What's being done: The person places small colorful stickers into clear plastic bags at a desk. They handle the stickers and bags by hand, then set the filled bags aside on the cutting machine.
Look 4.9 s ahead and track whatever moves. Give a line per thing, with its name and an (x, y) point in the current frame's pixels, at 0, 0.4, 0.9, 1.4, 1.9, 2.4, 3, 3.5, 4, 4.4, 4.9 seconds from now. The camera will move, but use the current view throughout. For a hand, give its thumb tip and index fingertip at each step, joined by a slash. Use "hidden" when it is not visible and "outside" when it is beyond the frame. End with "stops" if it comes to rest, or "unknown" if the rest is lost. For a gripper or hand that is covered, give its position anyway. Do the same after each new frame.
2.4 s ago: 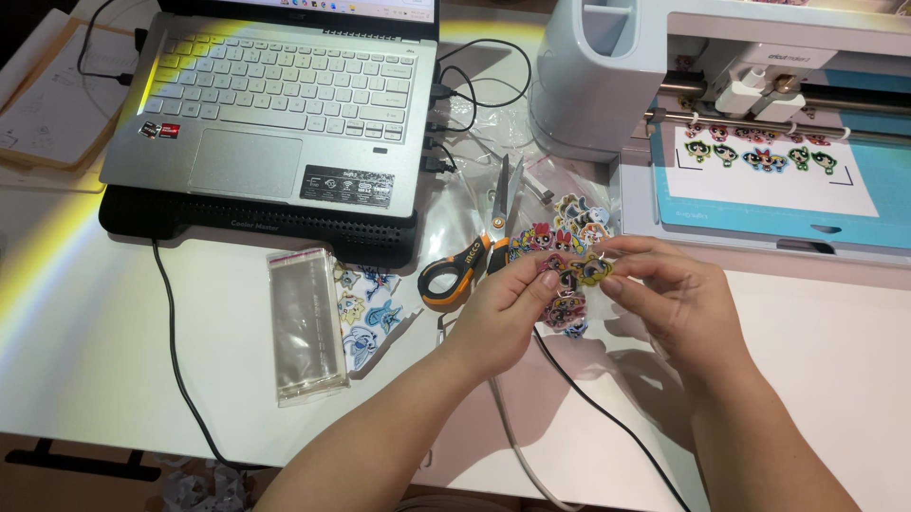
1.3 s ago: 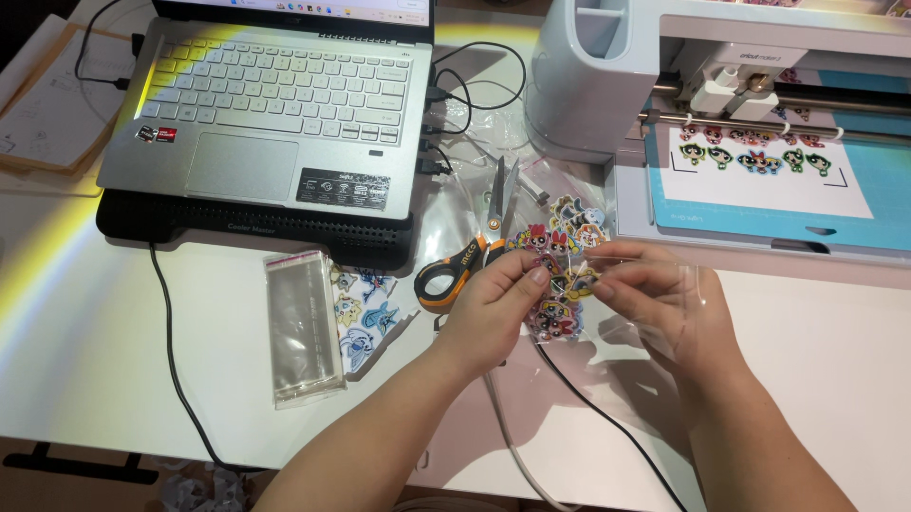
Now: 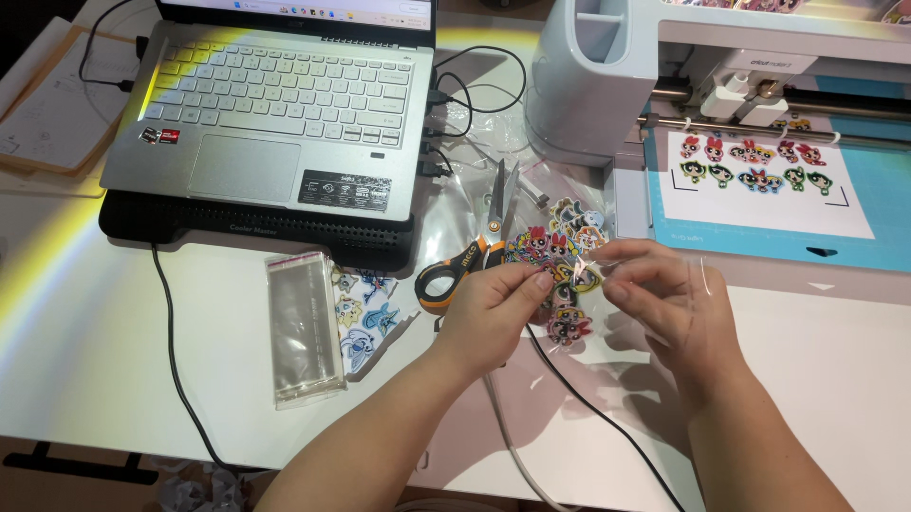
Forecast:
clear plastic bag of cartoon stickers: (601, 292) (604, 295) (598, 290) (536, 262) (540, 252) (495, 221) (533, 249) (561, 267) (583, 278) (589, 287) (544, 250)
yellow-edged cartoon sticker: (582, 276) (579, 278) (570, 271) (512, 235) (507, 229) (457, 203) (518, 224) (535, 244) (547, 250) (551, 256) (513, 229)
blue-edged cartoon girl sticker: hidden hidden hidden hidden hidden (555, 252) (633, 265) (584, 274) (571, 290) (566, 292) (535, 260)
left hand: (544, 274)/(559, 285) (546, 278)/(557, 293) (548, 281)/(556, 288) (499, 232)/(513, 232) (487, 221)/(507, 227) (435, 207)/(453, 209) (523, 265)/(518, 223) (535, 264)/(547, 238) (542, 275)/(550, 234) (551, 278)/(569, 250) (526, 252)/(535, 231)
right hand: (603, 283)/(611, 283) (599, 287)/(601, 274) (595, 279)/(599, 274) (598, 357)/(550, 305) (616, 294)/(560, 280) (561, 278)/(563, 251) (653, 262)/(652, 247) (602, 274)/(614, 264) (590, 291)/(595, 286) (585, 296)/(583, 288) (599, 261)/(599, 261)

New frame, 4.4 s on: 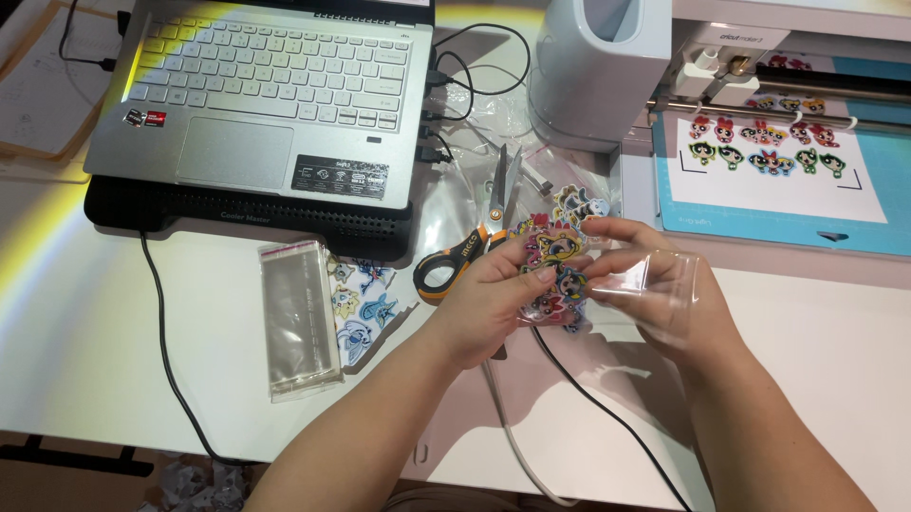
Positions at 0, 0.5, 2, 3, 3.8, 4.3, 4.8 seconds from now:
clear plastic bag of cartoon stickers: (595, 280) (548, 241) (542, 238) (596, 272) stops
yellow-edged cartoon sticker: (555, 247) (516, 218) (508, 215) (555, 252) (560, 258) (562, 257) (554, 254)
blue-edged cartoon girl sticker: (571, 286) (538, 251) (532, 250) (574, 286) (582, 288) (583, 292) (575, 286)
pink and red cartoon girl sticker: hidden hidden (638, 238) (599, 257) (596, 262) (596, 263) (584, 263)
left hand: (555, 271)/(575, 241) (529, 244)/(539, 221) (519, 245)/(524, 215) (554, 275)/(579, 245) (559, 281)/(582, 253) (559, 286)/(578, 238) (562, 279)/(582, 257)
right hand: (590, 289)/(589, 281) (606, 253)/(606, 252) (659, 235)/(660, 228) (614, 256)/(626, 258) (607, 268)/(616, 272) (623, 258)/(631, 261) (609, 261)/(611, 257)

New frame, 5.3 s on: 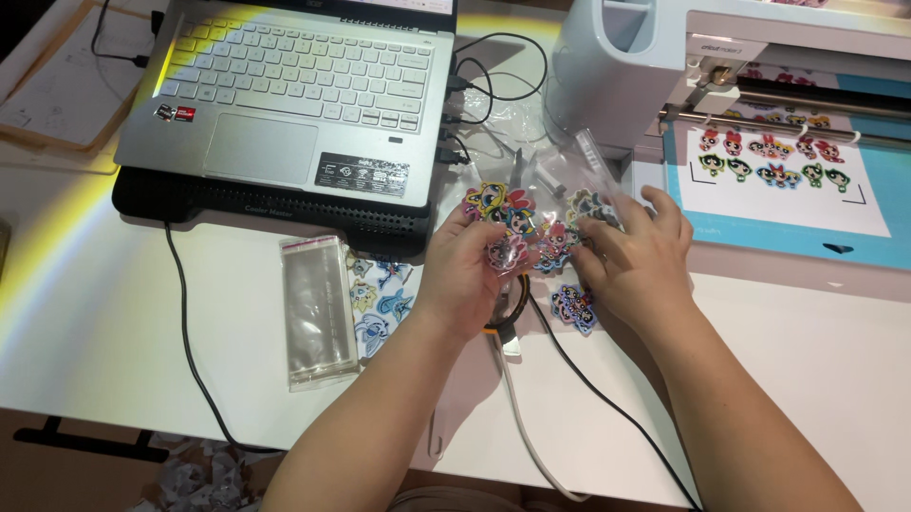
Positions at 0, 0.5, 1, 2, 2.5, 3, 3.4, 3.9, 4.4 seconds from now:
clear plastic bag of cartoon stickers: (534, 216) (540, 219) (546, 226) (541, 225) (542, 224) (555, 233) (574, 262) (586, 262) (577, 252)
yellow-edged cartoon sticker: (488, 199) (493, 201) (500, 208) (497, 209) (497, 206) (517, 212) (531, 224) (549, 240) (542, 235)
blue-edged cartoon girl sticker: (520, 222) (526, 225) (533, 232) (528, 233) (529, 232) (545, 240) (557, 255) (574, 275) (565, 268)
pink and red cartoon girl sticker: (518, 201) (525, 204) (533, 212) (529, 212) (528, 210) (547, 219) (561, 234) (579, 253) (571, 245)
blue and yellow cartoon girl sticker: hidden hidden hidden (591, 229) (592, 228) (637, 228) (569, 245) (641, 239) (643, 260)
left hand: (506, 223)/(505, 203) (512, 227)/(511, 204) (517, 234)/(518, 212) (515, 234)/(516, 211) (515, 233)/(517, 210) (532, 242)/(535, 220) (562, 268)/(560, 218) (555, 272)/(561, 222) (549, 262)/(552, 223)
right hand: (574, 248)/(583, 228) (591, 266)/(598, 245) (581, 249)/(579, 254) (603, 232)/(608, 233) (590, 231)/(601, 236) (650, 239)/(653, 236) (589, 266)/(593, 258) (636, 249)/(650, 233) (664, 247)/(659, 249)

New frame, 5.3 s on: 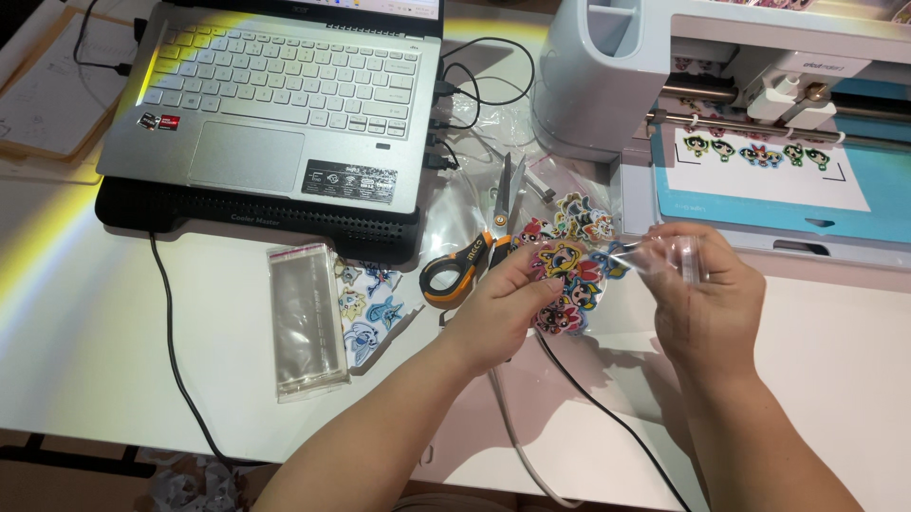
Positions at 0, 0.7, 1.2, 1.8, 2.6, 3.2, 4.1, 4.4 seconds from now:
clear plastic bag of cartoon stickers: (601, 273) (604, 276) (601, 284) (605, 284) (606, 283) (505, 217) (511, 224) (516, 228)
yellow-edged cartoon sticker: (559, 260) (563, 263) (565, 265) (567, 268) (567, 266) (525, 243) (463, 209) (468, 212)
blue and yellow cartoon girl sticker: (615, 259) (605, 261) (601, 263) (607, 278) (601, 276) (499, 206) (498, 212) (503, 217)
left hand: (561, 281)/(580, 250) (563, 283)/(580, 255) (566, 286)/(586, 261) (569, 289)/(589, 260) (569, 290)/(587, 259) (502, 220)/(499, 202) (480, 214)/(486, 200) (481, 216)/(493, 199)
right hand: (636, 252)/(643, 251) (619, 269)/(626, 264) (618, 265)/(624, 266) (629, 273)/(642, 270) (614, 273)/(625, 280) (625, 257)/(608, 242) (558, 256)/(574, 238) (557, 266)/(561, 260)

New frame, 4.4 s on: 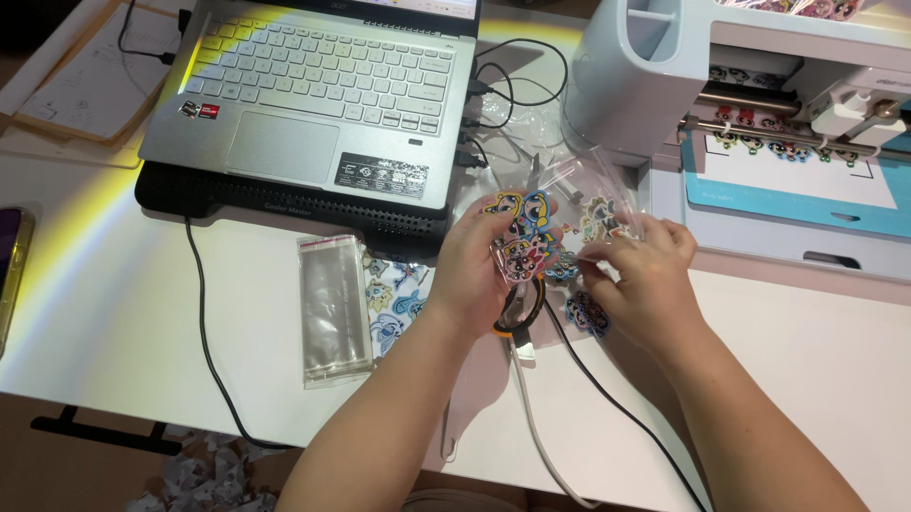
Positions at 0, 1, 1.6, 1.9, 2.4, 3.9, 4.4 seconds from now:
clear plastic bag of cartoon stickers: (548, 225) (617, 281) (627, 288) (623, 290) (630, 285) (594, 260) (610, 260)
yellow-edged cartoon sticker: (501, 208) (577, 261) (584, 266) (583, 268) (584, 262) hidden hidden
blue and yellow cartoon girl sticker: (535, 213) (607, 265) hidden hidden hidden hidden hidden
green and black cartoon girl sticker: (565, 265) (638, 277) (622, 281) (618, 279) (619, 280) hidden hidden
left hand: (514, 212)/(526, 195) (563, 302)/(601, 246) (574, 311)/(614, 245) (577, 310)/(612, 245) (577, 302)/(609, 243) (559, 238)/(587, 212) (586, 281)/(579, 248)
right hand: (583, 266)/(588, 260) (645, 284)/(652, 281) (637, 288)/(633, 287) (628, 292)/(626, 293) (644, 283)/(627, 269) (606, 290)/(639, 215) (634, 284)/(675, 203)

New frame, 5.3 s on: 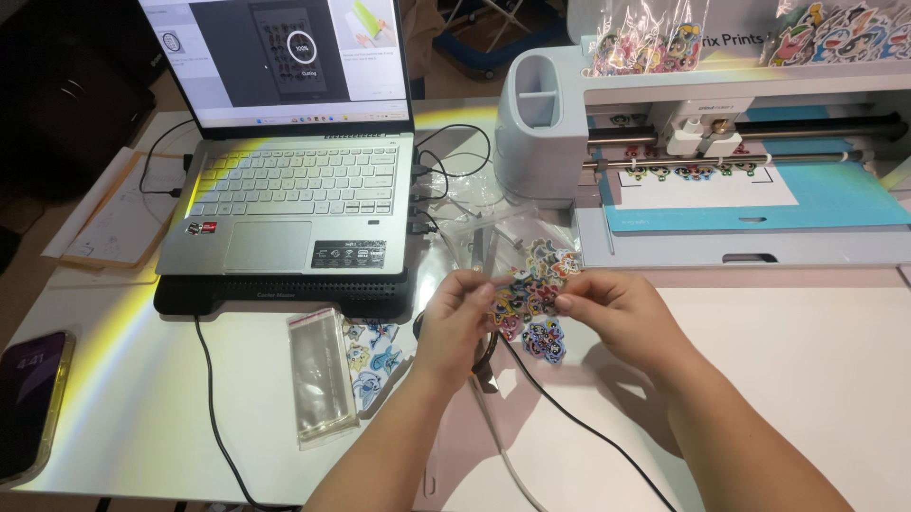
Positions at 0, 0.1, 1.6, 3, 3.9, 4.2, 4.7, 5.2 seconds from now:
clear plastic bag of cartoon stickers: (524, 277) (533, 279) outside outside outside outside outside outside
clear packet of colorful stickers: (621, 46) (621, 46) (621, 46) (621, 46) (621, 46) (621, 46) (617, 19) (624, 32)
clear packet of colorful stickers: (675, 41) (675, 41) (675, 41) (675, 41) outside outside outside outside
left hand: (491, 288)/(491, 284) (464, 274)/(483, 274) (647, 57)/(655, 50) (703, 91)/(684, 47) (695, 79)/(683, 71) (691, 82)/(693, 66) (663, 26)/outside (672, 67)/(609, 15)
right hand: (555, 299)/(552, 298) (568, 292)/(566, 295) (627, 361)/(633, 358) (620, 369)/(634, 363) (613, 374)/(623, 369) (611, 374)/(621, 368) (616, 372)/(627, 367) (697, 255)/(704, 221)

